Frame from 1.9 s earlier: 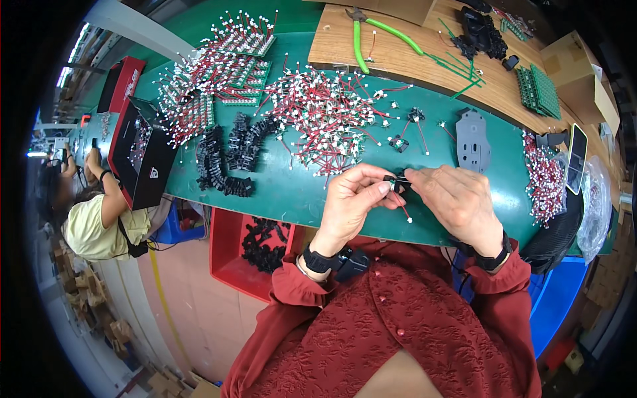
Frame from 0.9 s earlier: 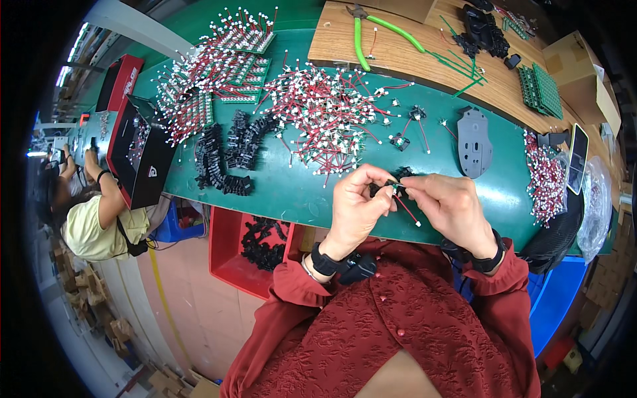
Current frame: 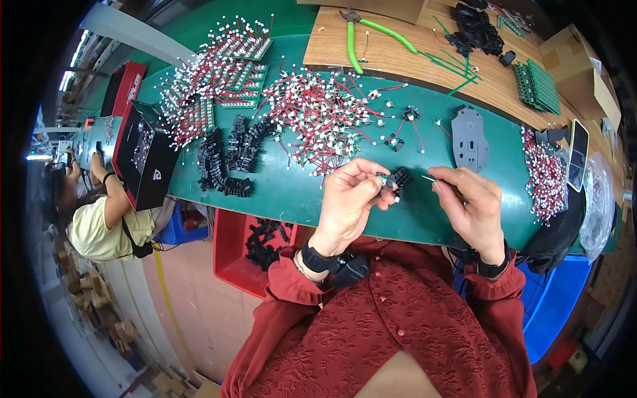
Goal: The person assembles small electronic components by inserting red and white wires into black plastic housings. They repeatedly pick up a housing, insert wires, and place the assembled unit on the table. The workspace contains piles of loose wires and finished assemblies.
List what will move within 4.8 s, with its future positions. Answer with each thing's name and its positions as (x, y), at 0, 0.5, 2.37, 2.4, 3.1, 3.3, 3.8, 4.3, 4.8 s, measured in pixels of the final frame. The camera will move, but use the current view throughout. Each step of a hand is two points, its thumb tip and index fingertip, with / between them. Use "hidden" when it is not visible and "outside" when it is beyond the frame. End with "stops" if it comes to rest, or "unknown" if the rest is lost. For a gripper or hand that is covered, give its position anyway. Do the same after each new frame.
metal tweezers: (429, 178) (439, 181) hidden hidden (456, 189) (460, 193) (452, 204) (452, 204) (448, 212)
black housing with red-wired board: (385, 182) (392, 104) (395, 110) stops
small circuit board with red wire: hidden hidden (361, 178) (363, 179) (424, 181) (424, 192) (417, 196) (415, 200) (410, 203)
left hand: (379, 177)/(385, 170) (388, 134)/(383, 102) (351, 169)/(357, 174) (352, 170)/(358, 176) (383, 194)/(394, 166) (390, 204)/(396, 171) (399, 207)/(395, 182) (401, 208)/(409, 182) (398, 207)/(410, 186)
right hand: (440, 186)/(436, 173) (449, 187)/(447, 175) (418, 198)/(411, 187) (422, 203)/(414, 190) (435, 184)/(433, 175) (432, 194)/(430, 186) (423, 200)/(424, 193) (424, 202)/(425, 193) (420, 208)/(420, 199)

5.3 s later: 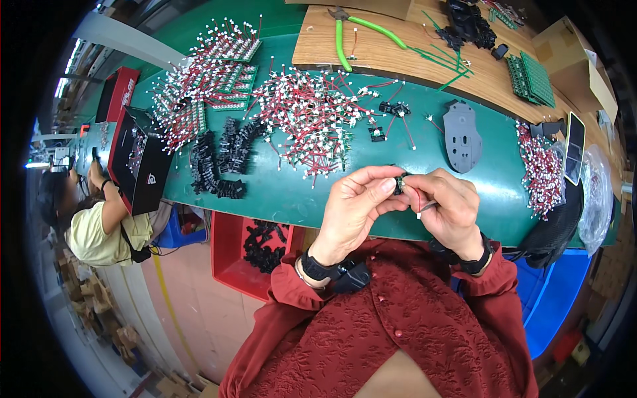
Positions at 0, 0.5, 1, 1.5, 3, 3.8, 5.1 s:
metal tweezers: (428, 206) (413, 184) (397, 187) (397, 194) (437, 185) (407, 204) (404, 179)
small circuit board with red wire: (399, 185) (392, 184) (392, 192) (395, 198) (389, 188) (395, 204) (399, 133)
left hand: (389, 184)/(398, 168) (382, 182)/(390, 171) (387, 193)/(392, 182) (390, 199)/(393, 188) (381, 190)/(388, 177) (387, 212)/(390, 198) (353, 192)/(362, 163)
right hand: (406, 193)/(412, 182) (420, 191)/(418, 175) (420, 195)/(412, 180) (421, 200)/(411, 187) (436, 198)/(436, 181) (407, 212)/(406, 200) (394, 204)/(398, 154)

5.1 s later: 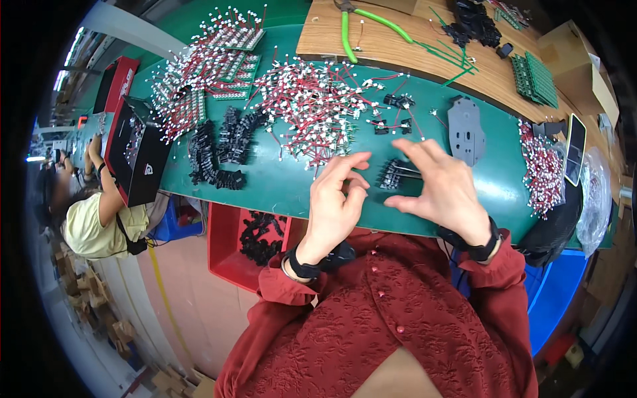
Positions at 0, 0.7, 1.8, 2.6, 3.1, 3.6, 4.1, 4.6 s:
metal tweezers: (409, 172) (384, 144) (400, 161) (437, 169) (437, 186) (427, 197) (415, 198) (439, 175)
stack of black plastic housings: (390, 175) (340, 190) (345, 179) (387, 182) (388, 185) (383, 188) (382, 182) (382, 178)
small circuit board with red wire: hidden hidden hidden (415, 177) (406, 184) (399, 189) (396, 180) (385, 180)
left hand: (357, 184)/(367, 155) (363, 189)/(361, 172) (363, 182)/(363, 162) (394, 192)/(398, 167) (394, 201)/(394, 173) (393, 199)/(392, 177) (393, 191)/(394, 170) (374, 182)/(387, 171)
right hand: (398, 197)/(404, 147) (376, 148)/(371, 136) (409, 165)/(409, 154) (419, 185)/(417, 169) (412, 191)/(413, 181) (411, 195)/(408, 186) (405, 192)/(406, 179) (433, 190)/(432, 170)

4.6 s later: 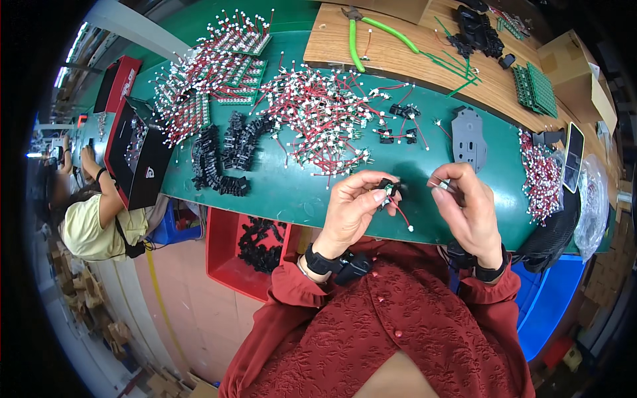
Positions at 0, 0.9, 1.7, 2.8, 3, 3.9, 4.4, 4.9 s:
metal tweezers: (442, 185) (404, 186) (403, 189) (433, 184) (428, 185) (441, 171) (393, 166) (382, 157)
stack of black plastic housings: (389, 189) (385, 190) (378, 194) (383, 188) (382, 191) (378, 188) (393, 216) (395, 215)
small circuit board with red wire: (389, 189) (396, 190) (398, 194) (405, 190) (406, 193) (424, 175) (420, 115) (420, 115)
left hand: (379, 191)/(391, 180) (386, 189)/(397, 177) (394, 195)/(395, 186) (399, 191)/(403, 178) (400, 195)/(400, 183) (396, 189)/(400, 184) (403, 233)/(417, 211) (406, 232)/(420, 210)
right hand: (436, 199)/(435, 180) (421, 193)/(418, 181) (416, 198)/(414, 184) (422, 189)/(421, 176) (417, 194)/(414, 187) (429, 177)/(430, 167) (393, 163)/(385, 152) (390, 160)/(376, 150)

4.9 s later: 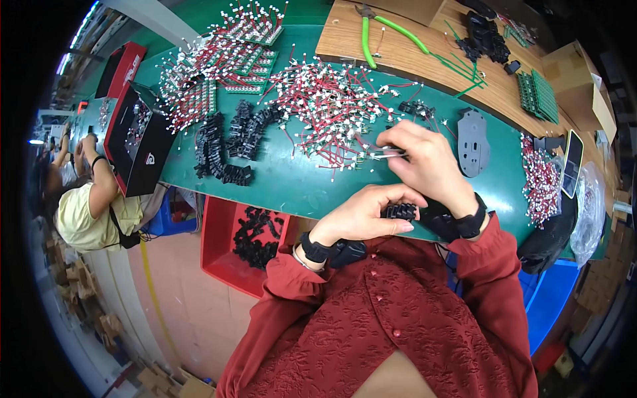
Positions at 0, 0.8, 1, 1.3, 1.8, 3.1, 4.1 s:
metal tweezers: (389, 152) (439, 176) (440, 177) (435, 185) (433, 194) (418, 206) (419, 175)
stack of black plastic housings: (400, 211) (389, 184) (396, 189) (392, 187) (392, 188) (389, 183) (382, 182)
small circuit board with red wire: hidden (414, 184) (412, 182) (407, 184) (406, 188) (406, 180) (400, 186)
left hand: (410, 228)/(424, 207) (395, 196)/(400, 173) (401, 201)/(401, 169) (398, 201)/(393, 172) (398, 204)/(397, 177) (395, 192)/(401, 173) (395, 186)/(400, 177)
right hand: (397, 156)/(384, 145) (422, 184)/(424, 181) (419, 180)/(422, 180) (414, 188)/(417, 185) (412, 192)/(414, 185) (407, 195)/(414, 187) (434, 187)/(435, 175)

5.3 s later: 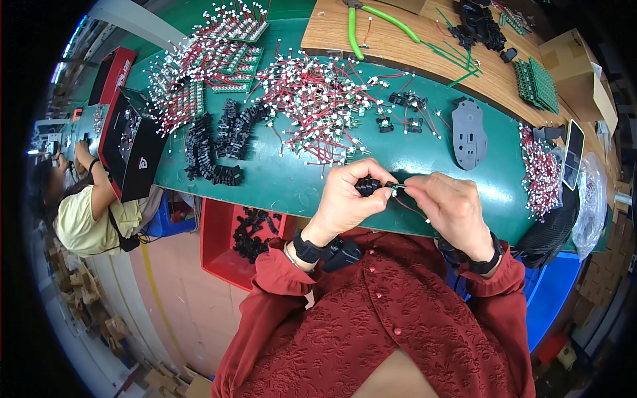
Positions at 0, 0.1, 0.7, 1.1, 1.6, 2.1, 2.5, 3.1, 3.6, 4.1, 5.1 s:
metal tweezers: (399, 185) (399, 186) (422, 183) (421, 176) (429, 177) (398, 157) (378, 147) (439, 164) (439, 179) (431, 183) (418, 208)
stack of black plastic housings: (368, 186) (369, 186) (376, 187) (376, 184) (379, 183) (387, 207) (385, 208) (376, 177) (379, 179) (382, 181) (385, 178)
small circuit board with red wire: (392, 189) (392, 189) (399, 190) (400, 184) (409, 181) (412, 143) (414, 113) stops
small circuit board with red wire: hidden hidden hidden hidden hidden hidden hidden (406, 173) (399, 178) (397, 182) (389, 180)
left hand: (390, 193)/(391, 186) (389, 192)/(392, 187) (395, 193)/(397, 177) (394, 191)/(392, 179) (399, 188)/(397, 178) (400, 219)/(409, 207) (397, 218)/(411, 207) (387, 188)/(391, 164) (386, 195)/(383, 164) (391, 197)/(387, 170) (382, 179)/(388, 167)
right hand: (416, 193)/(415, 186) (415, 192)/(414, 187) (410, 193)/(408, 187) (410, 185)/(408, 181) (418, 185)/(417, 180) (392, 154)/(394, 141) (381, 154)/(382, 142) (411, 176)/(412, 166) (407, 184)/(406, 173) (403, 186)/(405, 176) (405, 201)/(408, 183)

